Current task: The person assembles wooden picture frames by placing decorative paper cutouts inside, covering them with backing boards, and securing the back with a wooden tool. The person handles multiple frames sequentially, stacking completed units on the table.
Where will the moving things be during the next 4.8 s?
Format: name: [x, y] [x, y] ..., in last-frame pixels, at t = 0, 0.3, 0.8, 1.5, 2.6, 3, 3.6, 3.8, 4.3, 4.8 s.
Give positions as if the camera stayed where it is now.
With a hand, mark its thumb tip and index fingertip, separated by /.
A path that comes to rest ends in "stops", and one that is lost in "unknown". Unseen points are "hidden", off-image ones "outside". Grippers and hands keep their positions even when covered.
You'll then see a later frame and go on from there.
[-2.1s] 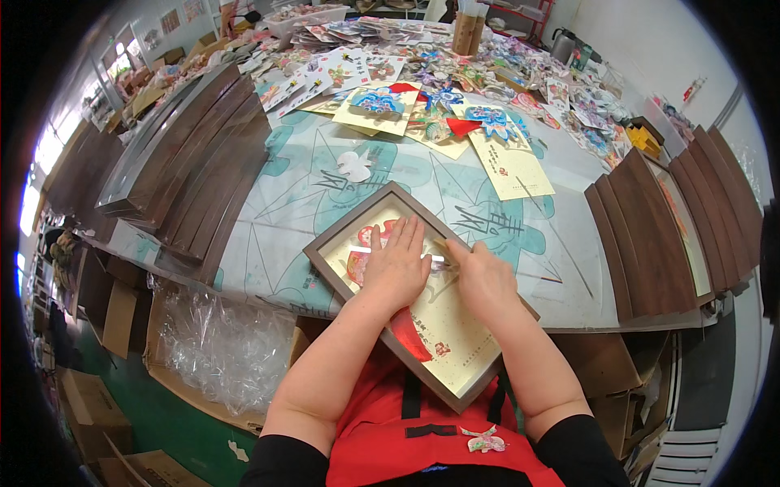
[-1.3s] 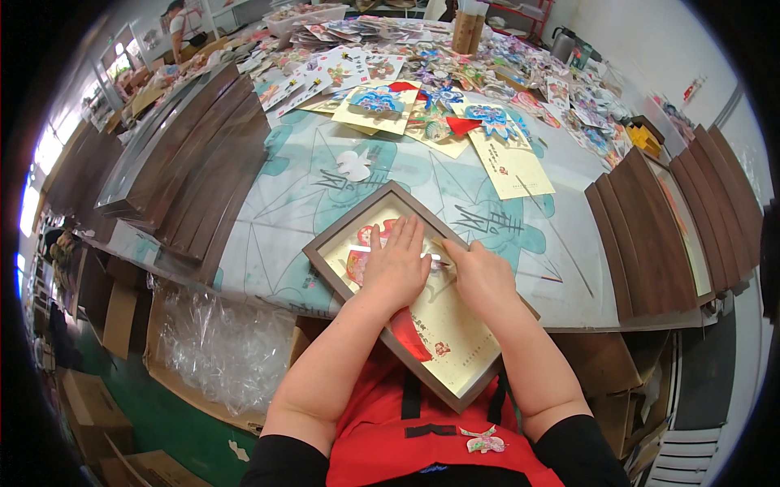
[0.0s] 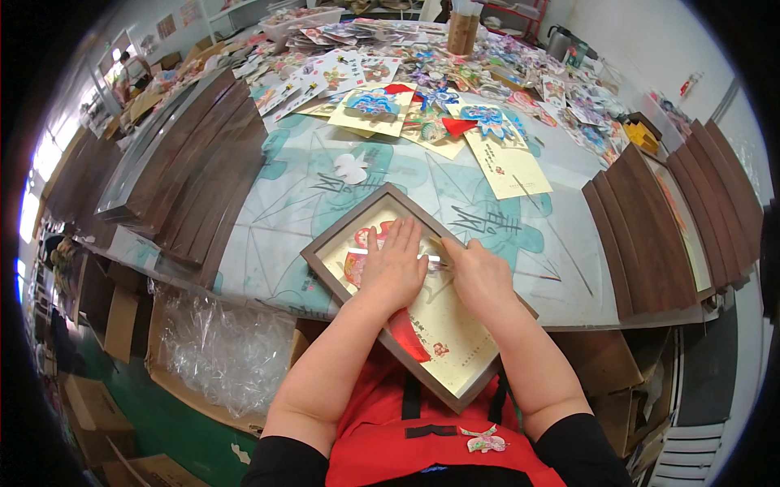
flat wooden tool: [439, 242] [438, 241] [487, 264] [450, 254] [440, 249] [440, 249] [441, 247] [436, 254] [441, 246] [442, 247]
right hand: [462, 265]/[451, 244] [459, 264]/[451, 245] [499, 284]/[493, 260] [473, 275]/[461, 253] [464, 268]/[448, 246] [463, 266]/[448, 248] [462, 268]/[448, 244] [461, 274]/[448, 253] [462, 265]/[449, 244] [463, 267]/[450, 244]

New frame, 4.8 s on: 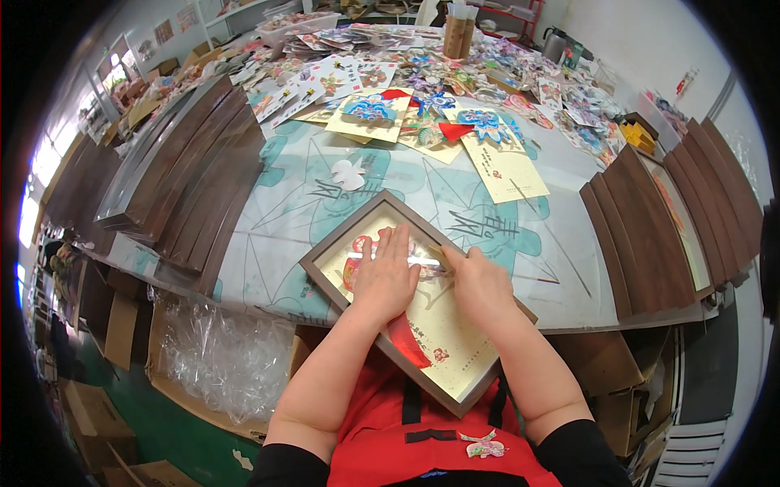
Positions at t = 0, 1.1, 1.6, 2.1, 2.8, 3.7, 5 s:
wooden frame with red kite artwork: hidden hidden [417, 299] [415, 300] [415, 305] [418, 311] [450, 289]
flat wooden tool: [440, 252] [437, 253] [445, 260] [432, 248] [555, 274] stops
right hand: [461, 271]/[448, 249] [459, 271]/[445, 248] [468, 282]/[454, 258] [452, 266]/[440, 246] [515, 347]/[521, 333] [500, 372]/[491, 352] [526, 364]/[519, 333]

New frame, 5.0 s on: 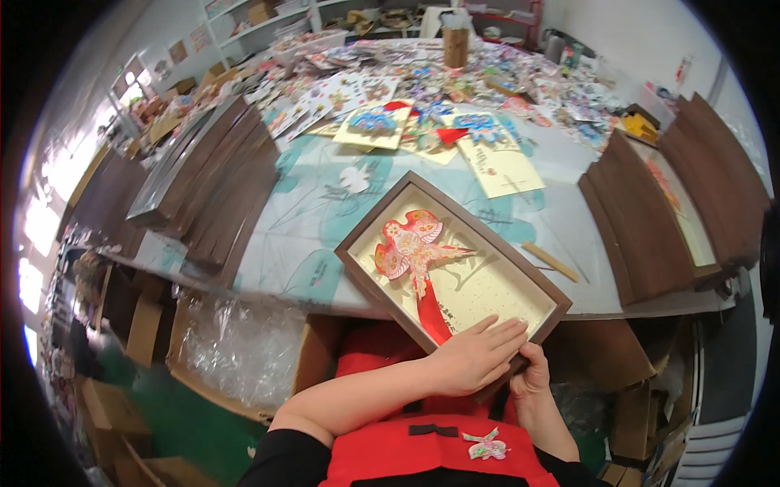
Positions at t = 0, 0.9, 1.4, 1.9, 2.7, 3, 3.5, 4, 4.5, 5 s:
wooden frame with red kite artwork: [448, 280] [689, 194] [676, 185] [658, 162] stops
empty wooden frame with black backing: [183, 159] [183, 159] [183, 159] [183, 159] [183, 159] [183, 159] [182, 160] [184, 192] [382, 254] [408, 264]
clear plastic wrap: hidden hidden hidden hidden hidden hidden [177, 160] [177, 188] [383, 251] [409, 260]
left hand: [505, 365]/[521, 331] [360, 260]/[368, 245] [306, 258]/[355, 243] [379, 387]/[382, 365] [351, 385]/[341, 368] [322, 362]/[321, 347] [186, 215]/[160, 198] [187, 241]/[178, 220] [334, 324]/[317, 316] [320, 314]/[324, 305]
right hand: [520, 347]/[516, 320] [738, 260]/[727, 252] [728, 229]/[720, 228] [686, 278]/[686, 263] [487, 360]/[484, 356] [480, 354]/[477, 349] [490, 359]/[488, 354] [494, 356]/[492, 351] [497, 325]/[493, 317] [532, 302]/[530, 295]

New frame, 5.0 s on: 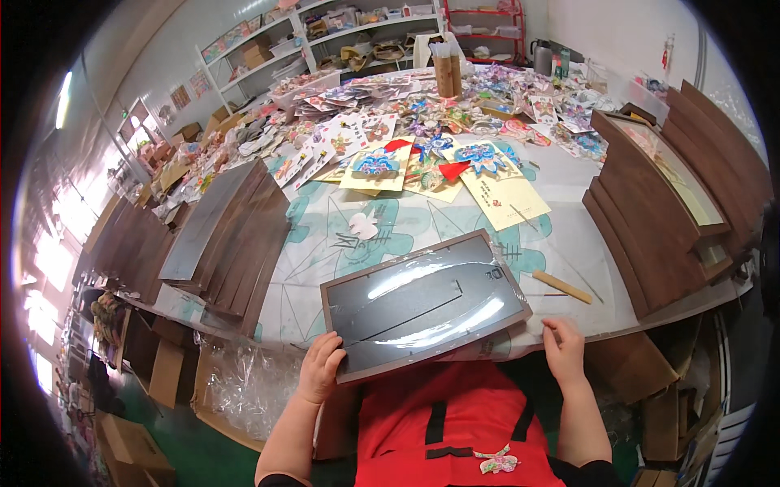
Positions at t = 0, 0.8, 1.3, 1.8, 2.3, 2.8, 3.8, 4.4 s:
empty wooden frame with black backing: [424, 304] [425, 303] [422, 303] [424, 302] [419, 306] [416, 307] [409, 318] [386, 313]
clear plastic wrap: [424, 302] [434, 298] [436, 297] [433, 299] [428, 315] [403, 327] [399, 319] [382, 322]
left hand: [342, 359]/[344, 351] [500, 296]/[487, 288] [517, 286]/[496, 287] [527, 312]/[513, 307] [517, 360]/[515, 359] [445, 373]/[447, 362] [379, 388]/[380, 377] [369, 376]/[353, 358]
right hand: [547, 330]/[546, 324] [522, 309]/[525, 284] [522, 305]/[522, 285] [518, 286]/[505, 275] [504, 296]/[501, 271] [508, 298]/[502, 272] [512, 291]/[502, 272] [430, 370]/[410, 337]

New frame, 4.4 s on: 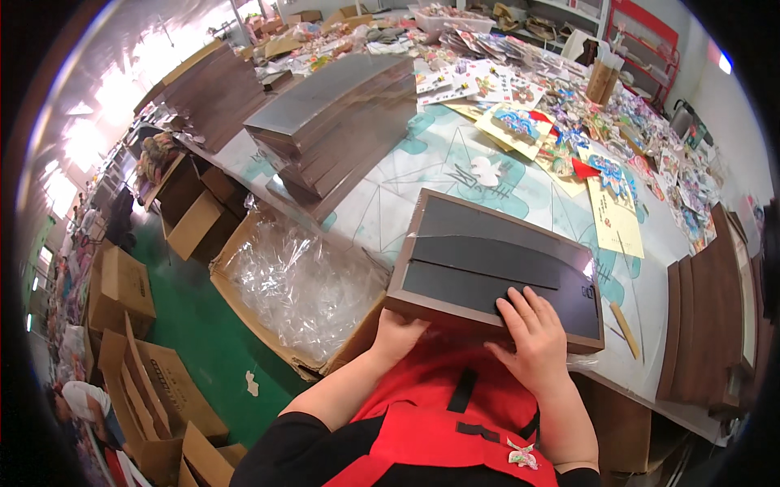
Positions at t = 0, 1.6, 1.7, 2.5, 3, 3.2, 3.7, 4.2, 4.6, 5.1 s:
flat wooden tool: [625, 330] [625, 330] [625, 330] [625, 330] [621, 322] [640, 303] [503, 293] [501, 295] [515, 273] [438, 259]
empty wooden frame with black backing: [497, 268] [682, 194] [674, 199] [522, 263] [520, 264] [520, 264] [514, 261] [512, 260] stops
clear plastic wrap: [490, 274] [314, 285] [309, 290] [313, 278] stops
left hand: [430, 319]/[425, 294] [326, 294]/[330, 279] [307, 288]/[308, 275] [412, 287]/[411, 262] [444, 294]/[448, 276] [446, 295]/[451, 271] [475, 309]/[480, 279] [480, 309]/[481, 289] [460, 287]/[455, 258] [416, 263]/[417, 244]
right hand: [499, 342]/[507, 302] [676, 298]/[707, 285] [668, 299]/[701, 286] [490, 310]/[491, 297] [625, 333]/[628, 330] [634, 317]/[636, 309] [510, 292]/[518, 298] [509, 297]/[516, 298] [526, 298]/[513, 276] [463, 275]/[443, 259]

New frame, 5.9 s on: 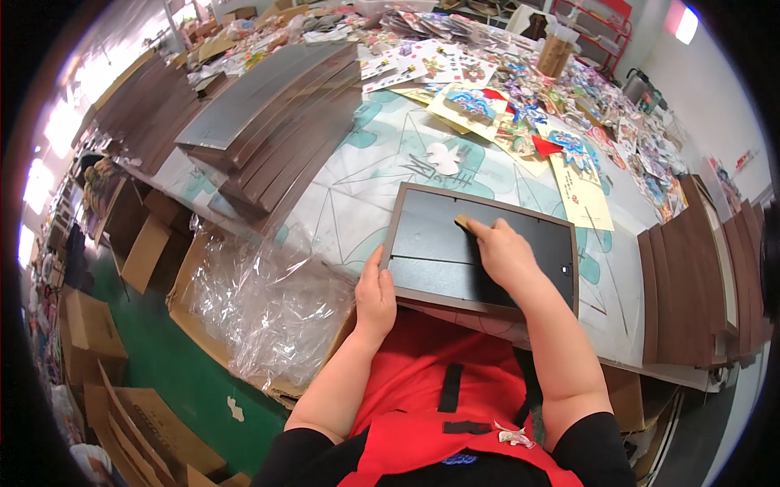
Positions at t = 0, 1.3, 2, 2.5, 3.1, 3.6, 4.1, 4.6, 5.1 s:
flat wooden tool: [468, 224] [544, 225] [548, 294] [540, 295] [566, 301] [560, 318] [594, 278] [564, 245] [553, 234]
empty wooden frame with black backing: [483, 250] [483, 256] [494, 255] [491, 252] [495, 252] [479, 263] [503, 288] stops
left hand: [385, 272]/[381, 249] [387, 280]/[382, 251] [495, 310]/[503, 275] [517, 313]/[520, 290] [509, 294]/[514, 277] [411, 209]/[395, 206] [445, 315]/[425, 314] [459, 249]/[437, 227] [456, 223]/[440, 204]
right hand: [485, 240]/[469, 220] [549, 247]/[544, 226] [549, 291]/[557, 296] [537, 288]/[546, 293] [562, 306]/[566, 306] [552, 325]/[545, 324] [582, 292]/[583, 275] [548, 261]/[558, 251] [546, 240]/[552, 235]

